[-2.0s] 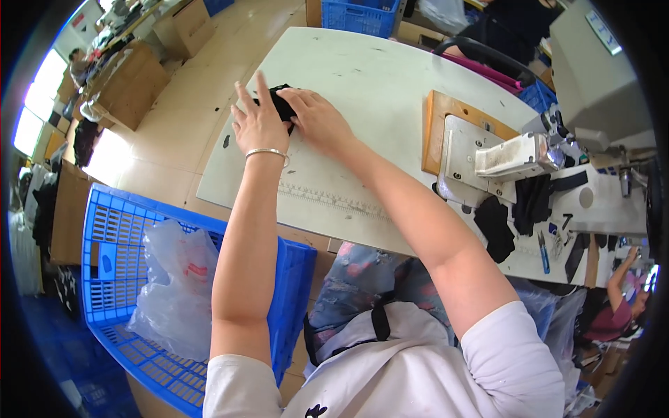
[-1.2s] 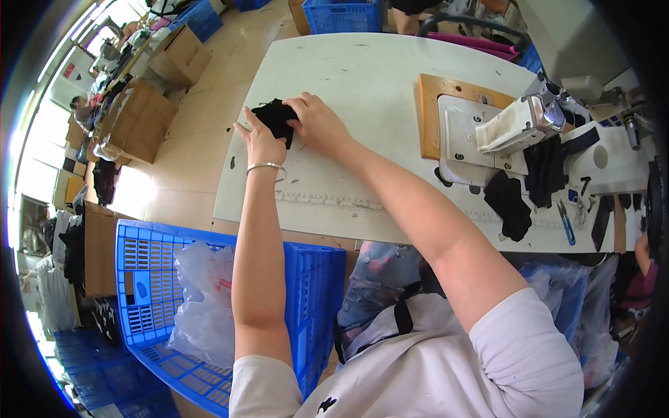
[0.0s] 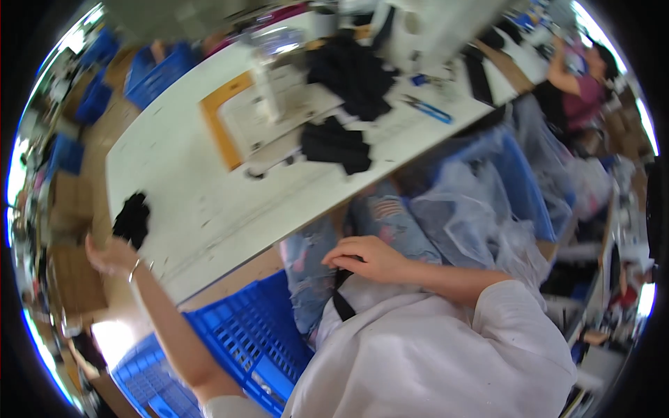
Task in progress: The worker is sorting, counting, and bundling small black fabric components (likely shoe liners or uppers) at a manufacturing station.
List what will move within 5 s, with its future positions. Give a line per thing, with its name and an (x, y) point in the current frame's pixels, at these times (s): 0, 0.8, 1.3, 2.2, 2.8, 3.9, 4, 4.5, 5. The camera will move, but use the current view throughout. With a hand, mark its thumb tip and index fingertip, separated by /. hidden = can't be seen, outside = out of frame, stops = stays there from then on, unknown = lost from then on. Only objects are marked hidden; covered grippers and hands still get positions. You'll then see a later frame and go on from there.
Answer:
clear plastic bag: (514, 251) (516, 241) (506, 253) (537, 248) (525, 253) hidden hidden hidden hidden
bundle of black fabric strips: hidden hidden hidden hidden (466, 190) (221, 170) (221, 173) (213, 185) (225, 181)
grey rubber band: hidden hidden hidden hidden (470, 206) (224, 184) (226, 186) (218, 192) (226, 192)
left hand: (101, 239)/(89, 235) (490, 271)/(482, 246) (498, 249)/(495, 246) (472, 235)/(471, 219) (364, 275)/(354, 233) (186, 196)/(203, 174) (198, 197)/(208, 174) (212, 207)/(220, 175) (232, 204)/(218, 175)
right hand: (336, 268)/(326, 265) (515, 272)/(515, 262) (488, 270)/(486, 266) (559, 267)/(573, 249) (484, 212)/(470, 147) (225, 169)/(227, 145) (224, 170)/(227, 148) (235, 141)/(227, 115) (226, 179)/(199, 142)

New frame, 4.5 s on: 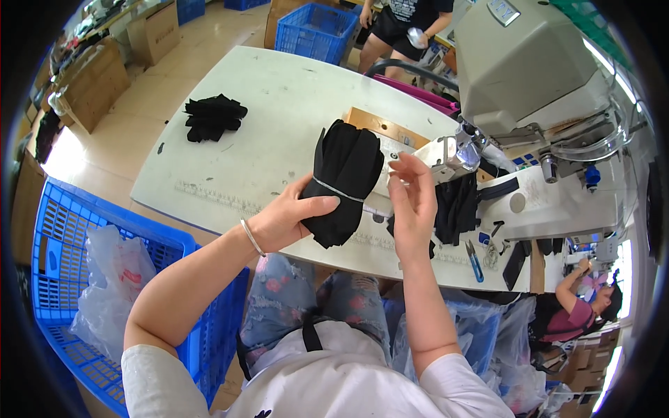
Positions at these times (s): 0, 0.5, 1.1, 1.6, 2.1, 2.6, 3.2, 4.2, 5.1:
bundle of black fabric strips: (341, 184) (346, 189) (316, 157) (304, 151) (318, 155) (349, 187) (299, 180) (303, 175) (296, 173)
grey rubber band: (339, 192) (336, 196) (313, 158) (303, 157) (302, 177) (355, 180) hidden hidden hidden
single black fabric strip: hidden hidden hidden hidden hidden hidden (326, 196) (330, 217) hidden
left hand: (335, 200)/(343, 181) (343, 212)/(335, 176) (318, 169)/(313, 147) (325, 177)/(293, 132) (306, 193)/(296, 137) (317, 213)/(335, 156) (307, 203)/(298, 169) (304, 200)/(287, 157) (281, 151)/(273, 161)
right hand: (392, 180)/(398, 157) (364, 196)/(378, 156) (347, 183)/(348, 175) (333, 191)/(346, 169) (315, 195)/(321, 184) (381, 177)/(381, 186) (482, 245)/(484, 245) (347, 217)/(345, 211) (324, 193)/(315, 176)

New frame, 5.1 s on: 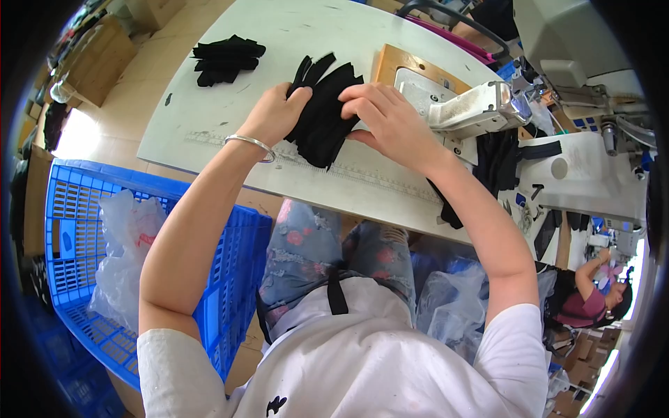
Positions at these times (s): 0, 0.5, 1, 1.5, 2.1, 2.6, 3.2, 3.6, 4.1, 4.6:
bundle of black fabric strips: (324, 112) (319, 119) (310, 108) stops
stack of black fabric strips: hidden hidden (378, 179) (369, 161) (378, 148) (369, 144) (365, 136) (368, 139) (378, 146) (377, 146)
left hand: (306, 90)/(297, 102) (300, 97)/(279, 84) (376, 125)/(361, 98) (389, 172)/(395, 159) (392, 173)/(399, 159) (385, 177)/(386, 157) (380, 178)/(381, 161) (391, 179)/(391, 159) (396, 188)/(386, 164) (394, 187)/(387, 166)
right hand: (356, 135)/(347, 115) (361, 138)/(343, 117) (398, 156)/(385, 150) (393, 153)/(368, 127) (399, 155)/(407, 141) (386, 162)/(397, 145) (402, 162)/(406, 143) (403, 161)/(399, 145) (390, 166)/(398, 154) (400, 165)/(401, 154)

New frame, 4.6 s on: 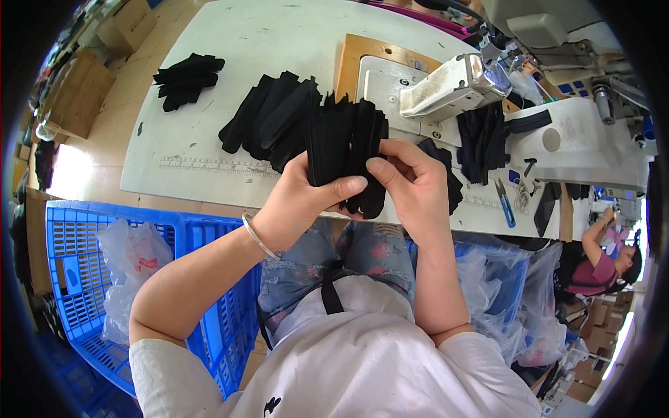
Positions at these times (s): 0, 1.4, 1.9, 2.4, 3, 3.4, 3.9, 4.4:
stack of black fabric strips: (341, 146) (339, 143) (329, 139) (338, 144) (331, 141) (323, 134) stops
left hand: (363, 187)/(356, 165) (362, 177)/(354, 157) (344, 160)/(360, 149) (353, 168)/(362, 159) (347, 161)/(354, 154) (332, 149)/(348, 152) (325, 154)/(341, 135) (330, 144)/(355, 134)
right hand: (368, 163)/(369, 150) (364, 154)/(368, 146) (367, 142)/(381, 132) (361, 152)/(367, 139) (366, 151)/(363, 138) (365, 148)/(370, 140) (349, 156)/(359, 147) (394, 133)/(400, 135)

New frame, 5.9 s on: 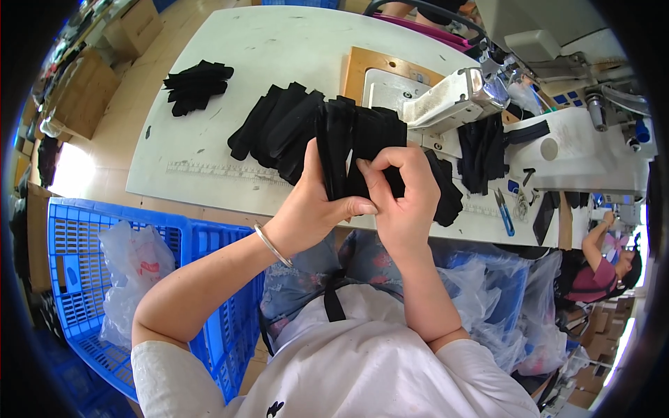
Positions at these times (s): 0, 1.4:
stack of black fabric strips: (343, 149) (309, 132)
left hand: (374, 205)/(342, 144) (342, 157)/(345, 132)
right hand: (365, 165)/(379, 160) (397, 156)/(393, 152)

